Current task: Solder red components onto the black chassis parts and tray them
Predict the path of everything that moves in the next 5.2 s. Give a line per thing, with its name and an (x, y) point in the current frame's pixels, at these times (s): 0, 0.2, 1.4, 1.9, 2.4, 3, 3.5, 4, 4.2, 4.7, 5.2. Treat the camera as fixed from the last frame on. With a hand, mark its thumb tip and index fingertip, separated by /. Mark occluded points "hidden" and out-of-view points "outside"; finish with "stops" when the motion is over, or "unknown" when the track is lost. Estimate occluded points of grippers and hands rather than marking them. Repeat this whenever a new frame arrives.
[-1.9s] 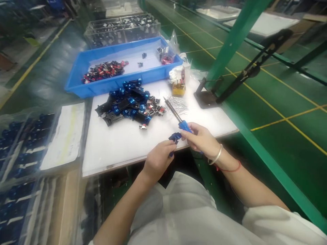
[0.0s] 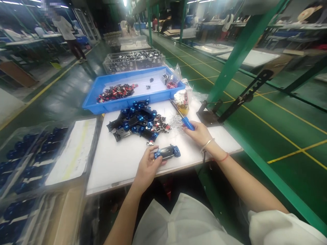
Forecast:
blue-handled soldering iron: (185, 120) (190, 122) (200, 139) (201, 143) (201, 138) (189, 152) (193, 152) (191, 154) (190, 154) (185, 151) (183, 150)
black chassis with blue ends: (167, 152) (168, 152) (168, 153) (168, 153) (170, 155) (175, 157) (180, 157) (178, 158) (177, 156) (173, 157) (173, 164)
small red component: hidden hidden (194, 145) (196, 146) (198, 145) (180, 158) (184, 157) (183, 159) (181, 158) (177, 155) (176, 159)
left hand: (162, 154)/(159, 147) (164, 155)/(161, 147) (165, 155)/(161, 148) (166, 156)/(161, 148) (166, 158)/(162, 147) (175, 164)/(170, 150) (181, 167)/(178, 151) (181, 169)/(176, 155) (180, 168)/(174, 154) (173, 159)/(169, 152) (169, 167)/(166, 159)
right hand: (182, 129)/(182, 128) (185, 130)/(184, 130) (196, 146)/(199, 148) (201, 150)/(197, 148) (197, 147)/(197, 144) (181, 158)/(183, 157) (184, 159)/(185, 157) (182, 160)/(183, 158) (182, 159)/(184, 159) (178, 157)/(177, 156) (175, 164)/(173, 160)

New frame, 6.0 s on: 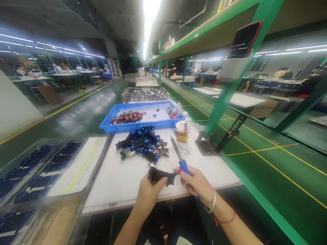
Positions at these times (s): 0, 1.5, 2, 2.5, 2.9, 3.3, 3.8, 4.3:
blue-handled soldering iron: (183, 165) (182, 163) (182, 162) (183, 162) (182, 162) (191, 161) (202, 192) (200, 194)
black chassis with blue ends: (161, 176) (170, 175) (170, 174) (172, 174) (171, 174) (171, 168) stops
left hand: (167, 177)/(164, 175) (172, 176)/(170, 170) (172, 175)/(169, 170) (175, 176)/(171, 170) (174, 176)/(170, 169) (172, 169)/(169, 162) stops
right hand: (177, 172)/(172, 174) (176, 171)/(182, 176) (176, 170)/(182, 177) (177, 170)/(185, 177) (176, 170)/(185, 178) (186, 168)/(187, 168) (207, 196)/(203, 194) (204, 197)/(199, 193)

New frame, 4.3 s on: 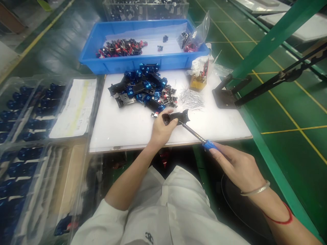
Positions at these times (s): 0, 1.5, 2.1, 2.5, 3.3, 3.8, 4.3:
blue-handled soldering iron: (207, 145) (211, 143) (210, 144) (226, 139) (206, 114) (216, 120) (209, 123)
black chassis with blue ends: (176, 118) (176, 119) (176, 118) (176, 119) (194, 136) (187, 126) (190, 131)
left hand: (176, 119)/(173, 111) (176, 120)/(173, 112) (176, 120)/(173, 111) (176, 120)/(173, 111) (187, 139)/(205, 128) (186, 132)/(177, 119) (187, 138)/(184, 125)
right hand: (213, 149)/(206, 144) (216, 148)/(207, 143) (214, 147)/(206, 143) (229, 144)/(222, 145) (196, 122)/(196, 125) (204, 126)/(201, 120) (193, 131)/(198, 124)

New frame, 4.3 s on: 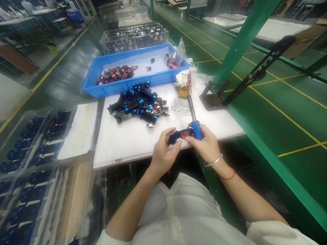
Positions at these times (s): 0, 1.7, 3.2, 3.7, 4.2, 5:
black chassis with blue ends: (181, 135) (62, 218) (87, 234) hidden hidden hidden
small red component: (184, 135) (67, 215) (88, 232) hidden hidden hidden
left hand: (179, 142)/(176, 131) (53, 220)/(47, 212) (76, 244)/(79, 237) (92, 161)/(97, 155) (144, 122)/(144, 116) (140, 116)/(139, 110)

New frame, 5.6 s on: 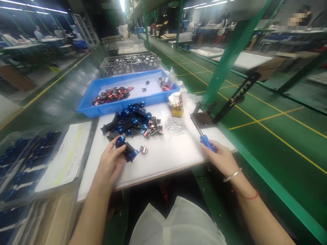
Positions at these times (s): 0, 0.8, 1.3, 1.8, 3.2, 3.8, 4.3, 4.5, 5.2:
blue-handled soldering iron: (204, 140) (213, 126) stops
black chassis with blue ends: (127, 149) (152, 170) (169, 175) (161, 160) (161, 161) (162, 160) (163, 158) stops
thin metal pin: hidden hidden hidden hidden hidden (174, 154) (165, 163) stops
left hand: (128, 146)/(122, 137) (156, 160)/(152, 152) (168, 168)/(165, 157) (159, 163)/(156, 152) (161, 163)/(158, 152) (161, 163)/(158, 150) (164, 162)/(161, 147) stops
right hand: (202, 146)/(200, 144) (213, 130)/(216, 126) (172, 167)/(169, 166) (176, 146)/(173, 147) (177, 149)/(176, 153) (182, 153)/(180, 156) (174, 163)/(166, 163) (171, 164)/(164, 165) (171, 165)/(164, 166)

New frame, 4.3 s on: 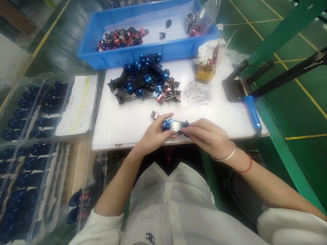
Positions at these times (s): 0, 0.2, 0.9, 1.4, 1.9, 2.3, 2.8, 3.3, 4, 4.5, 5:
blue-handled soldering iron: (249, 101) (249, 101) (249, 101) (249, 101) (249, 101) (249, 101) (249, 101) (249, 101) (249, 101) (249, 100) (257, 108)
black chassis with blue ends: (176, 127) (174, 125) (175, 126) (177, 126) (178, 126) (178, 126) (175, 125) (180, 137) (176, 137) (180, 117) (181, 116)
left hand: (176, 131)/(175, 114) (175, 131)/(174, 115) (175, 132)/(175, 116) (174, 132)/(174, 116) (173, 133)/(175, 117) (174, 133)/(174, 117) (174, 130)/(173, 117) (178, 143)/(176, 127) (180, 137)/(180, 136) (182, 117)/(179, 118) (181, 115)/(179, 117)
right hand: (189, 133)/(180, 132) (185, 134)/(176, 134) (185, 134)/(176, 134) (183, 135)/(176, 135) (184, 134)/(178, 136) (184, 134)/(178, 137) (183, 134)/(178, 133) (187, 136)/(185, 138) (185, 133)/(183, 130) (258, 109)/(254, 111) (256, 116)/(256, 118)

